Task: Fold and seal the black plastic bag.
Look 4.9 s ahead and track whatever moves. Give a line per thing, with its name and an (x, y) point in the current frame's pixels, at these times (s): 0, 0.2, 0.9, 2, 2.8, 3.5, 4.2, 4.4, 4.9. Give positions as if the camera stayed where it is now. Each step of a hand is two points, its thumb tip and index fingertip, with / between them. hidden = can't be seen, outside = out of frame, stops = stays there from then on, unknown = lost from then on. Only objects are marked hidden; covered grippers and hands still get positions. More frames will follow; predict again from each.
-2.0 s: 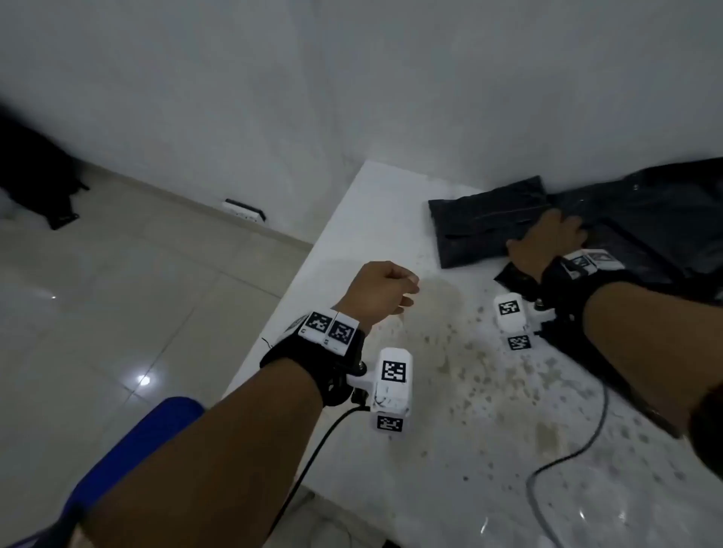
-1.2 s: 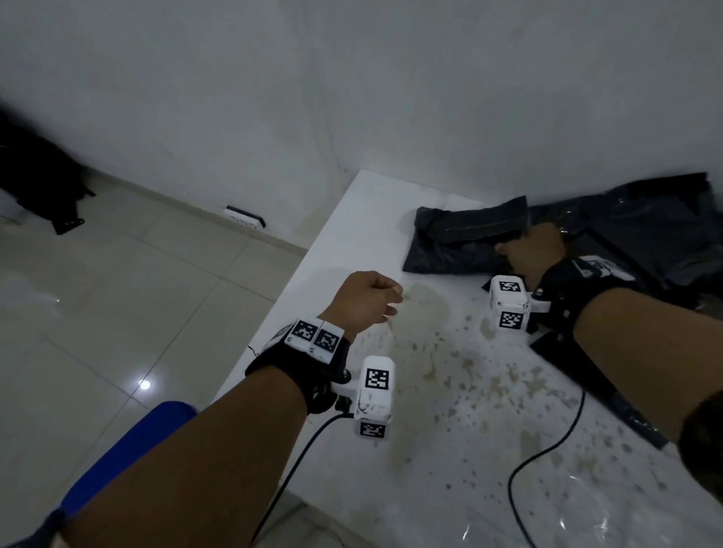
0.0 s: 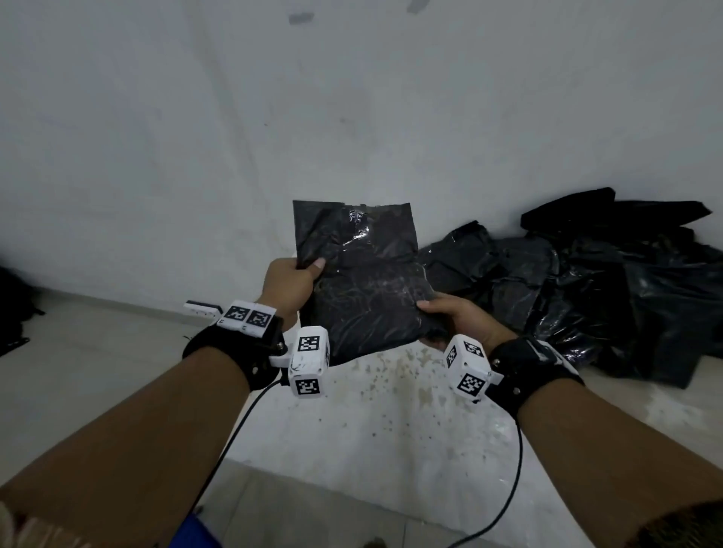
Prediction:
black plastic bag: (361, 279) (362, 276) (319, 345) (311, 341) (320, 354) (323, 355) (322, 353) (324, 353) (316, 367)
left hand: (324, 259)/(327, 265) (328, 249)/(322, 259) (289, 327)/(289, 326) (283, 290)/(280, 307) (291, 328)/(285, 340) (298, 324)/(293, 330) (298, 343)/(289, 338) (294, 340)/(293, 340) (273, 346)/(278, 344)
right hand: (415, 302)/(406, 295) (402, 280)/(386, 289) (352, 321)/(345, 327) (355, 307)/(358, 318) (358, 332)/(362, 342) (362, 321)/(364, 336) (350, 343)/(359, 343) (355, 340)/(359, 339) (375, 350)/(360, 344)

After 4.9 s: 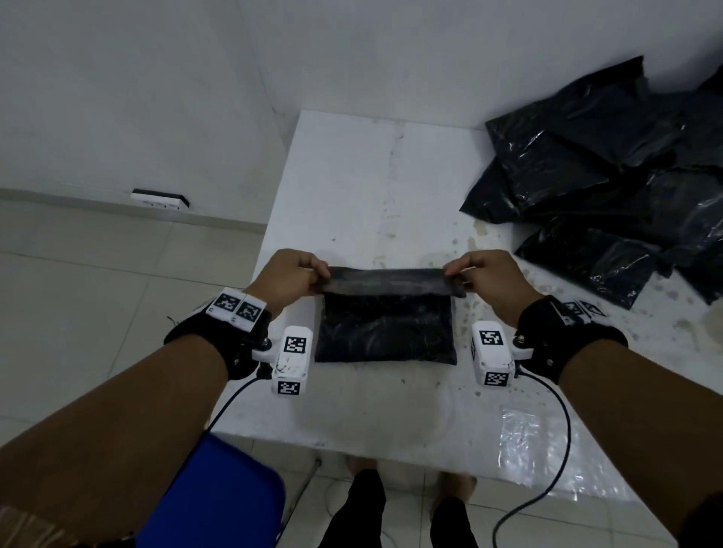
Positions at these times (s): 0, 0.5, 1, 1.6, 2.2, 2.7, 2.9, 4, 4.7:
black plastic bag: (389, 315) (387, 315) (387, 312) (386, 315) (419, 294) (422, 303) stops
left hand: (313, 284)/(324, 284) (336, 295)/(317, 303) (328, 265)/(321, 277) (356, 318)/(316, 331) (382, 292)/(377, 301) (378, 303)/(372, 309) (373, 306)/(363, 320) (366, 311)/(363, 322) (370, 312)/(366, 326)
right hand: (466, 282)/(449, 278) (439, 294)/(452, 304) (456, 278)/(450, 277) (410, 307)/(452, 329) (461, 290)/(480, 291) (544, 323)/(543, 314) (583, 341)/(581, 328) (582, 334)/(581, 328) (577, 355)/(583, 324)

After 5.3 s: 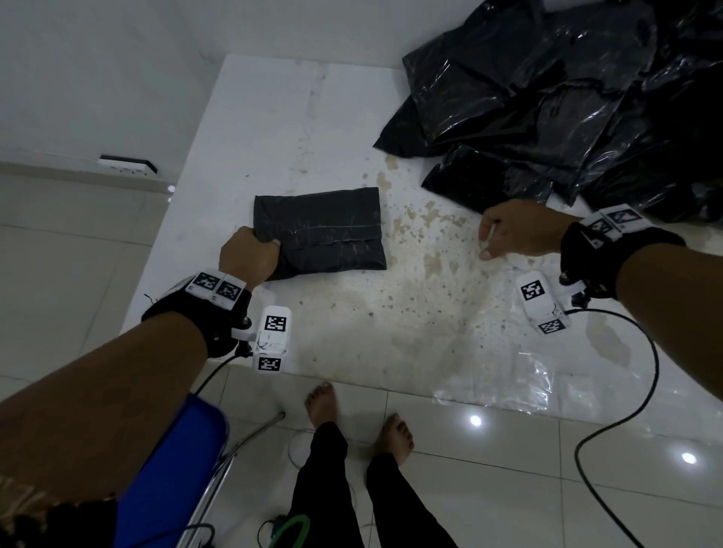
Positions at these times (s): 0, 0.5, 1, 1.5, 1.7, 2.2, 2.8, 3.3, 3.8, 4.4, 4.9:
strip of clear tape: hidden hidden (484, 240) (487, 236) (479, 238) (481, 192) (328, 184) (235, 167) (282, 200) (311, 226) (315, 230)
left hand: (274, 238)/(269, 251) (274, 238)/(265, 246) (274, 238)/(265, 247) (276, 239)/(266, 249) (276, 238)/(269, 250) (275, 243)/(266, 254) (270, 184)/(304, 220) (220, 157)/(281, 200) (271, 214)/(272, 221) (282, 229)/(276, 228) (284, 233)/(277, 234)
right hand: (479, 259)/(484, 243) (461, 250)/(469, 237) (489, 242)/(484, 230) (498, 227)/(481, 230) (493, 234)/(476, 232) (495, 176)/(470, 163) (313, 163)/(297, 136) (230, 129)/(222, 99) (300, 163)/(306, 146) (344, 221)/(363, 193) (352, 222)/(353, 232)

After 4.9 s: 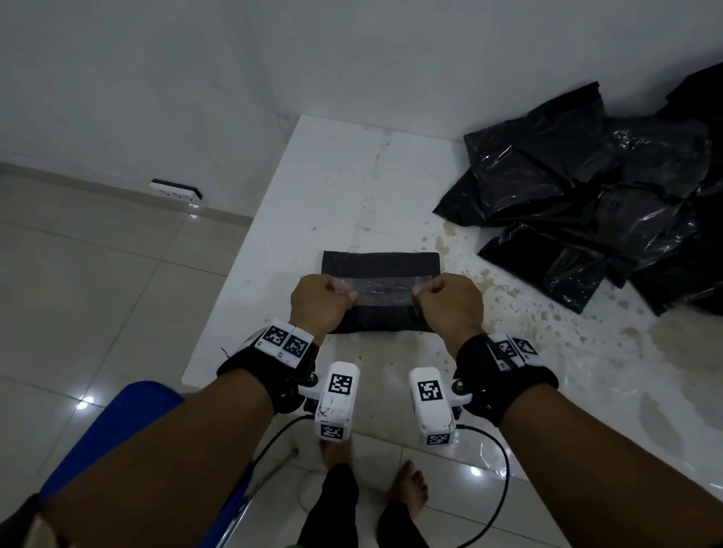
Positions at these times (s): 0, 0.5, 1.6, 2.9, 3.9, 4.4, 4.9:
black plastic bag: (382, 292) (382, 292) (382, 292) (392, 285) (343, 140) (339, 136) (330, 134)
strip of clear tape: (384, 292) (380, 297) (381, 303) (390, 299) (342, 146) (339, 143) (336, 143)
left hand: (355, 292)/(348, 292) (354, 297)/(341, 291) (342, 304)/(334, 308) (354, 301)/(336, 289) (279, 214)/(275, 214) (268, 210)/(267, 213) (293, 198)/(292, 200)
right hand: (418, 288)/(420, 297) (416, 292)/(421, 301) (426, 298)/(443, 324) (427, 307)/(441, 335) (358, 156)/(356, 157) (356, 153)/(361, 164) (374, 163)/(373, 172)

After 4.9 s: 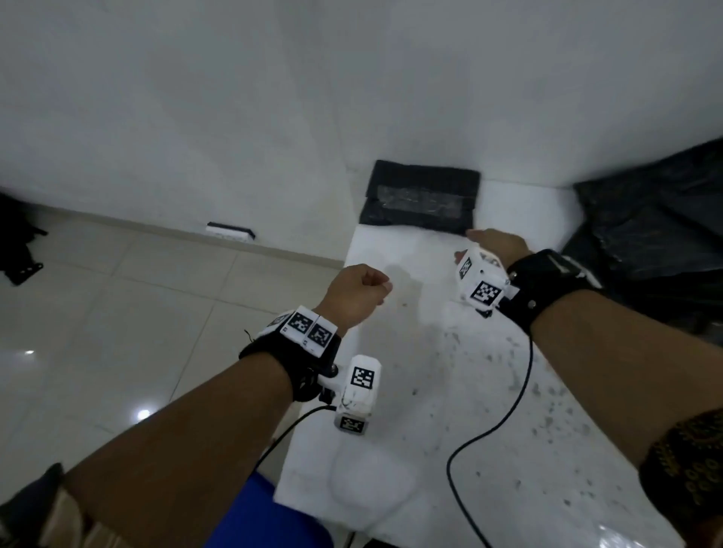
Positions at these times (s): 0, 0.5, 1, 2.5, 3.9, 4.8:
black plastic bag: (655, 209) (655, 209) (655, 209) (527, 248) (481, 332) (470, 377)
left hand: (390, 283)/(389, 285) (536, 312)/(528, 312) (591, 326)/(580, 323) (538, 245)/(563, 261) (493, 358)/(489, 351) (444, 353)/(445, 343)
right hand: (474, 229)/(467, 234) (678, 320)/(683, 323) outside outside (594, 408)/(580, 378) (557, 366)/(547, 372)

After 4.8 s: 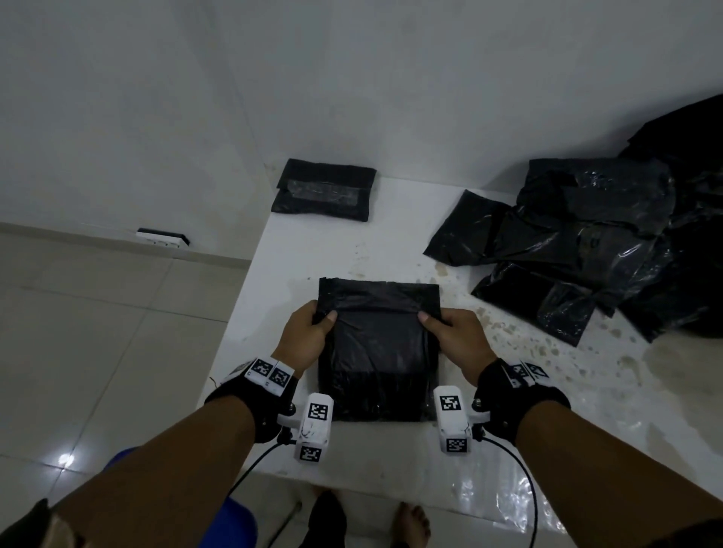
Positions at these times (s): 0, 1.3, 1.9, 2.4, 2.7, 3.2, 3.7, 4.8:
black plastic bag: (378, 349) (381, 372) stops
left hand: (332, 309)/(337, 303) (315, 339)/(333, 339) (336, 347)/(321, 333) (341, 361)/(322, 336) (339, 359)/(324, 335) (340, 360)/(324, 335) (340, 360)/(328, 333) (336, 358)/(335, 332)
right hand: (420, 313)/(415, 319) (439, 325)/(435, 333) (426, 346)/(447, 361) (421, 355)/(445, 367) (433, 328)/(441, 333) (438, 329)/(442, 337) (418, 340)/(433, 341) (424, 347)/(438, 349)

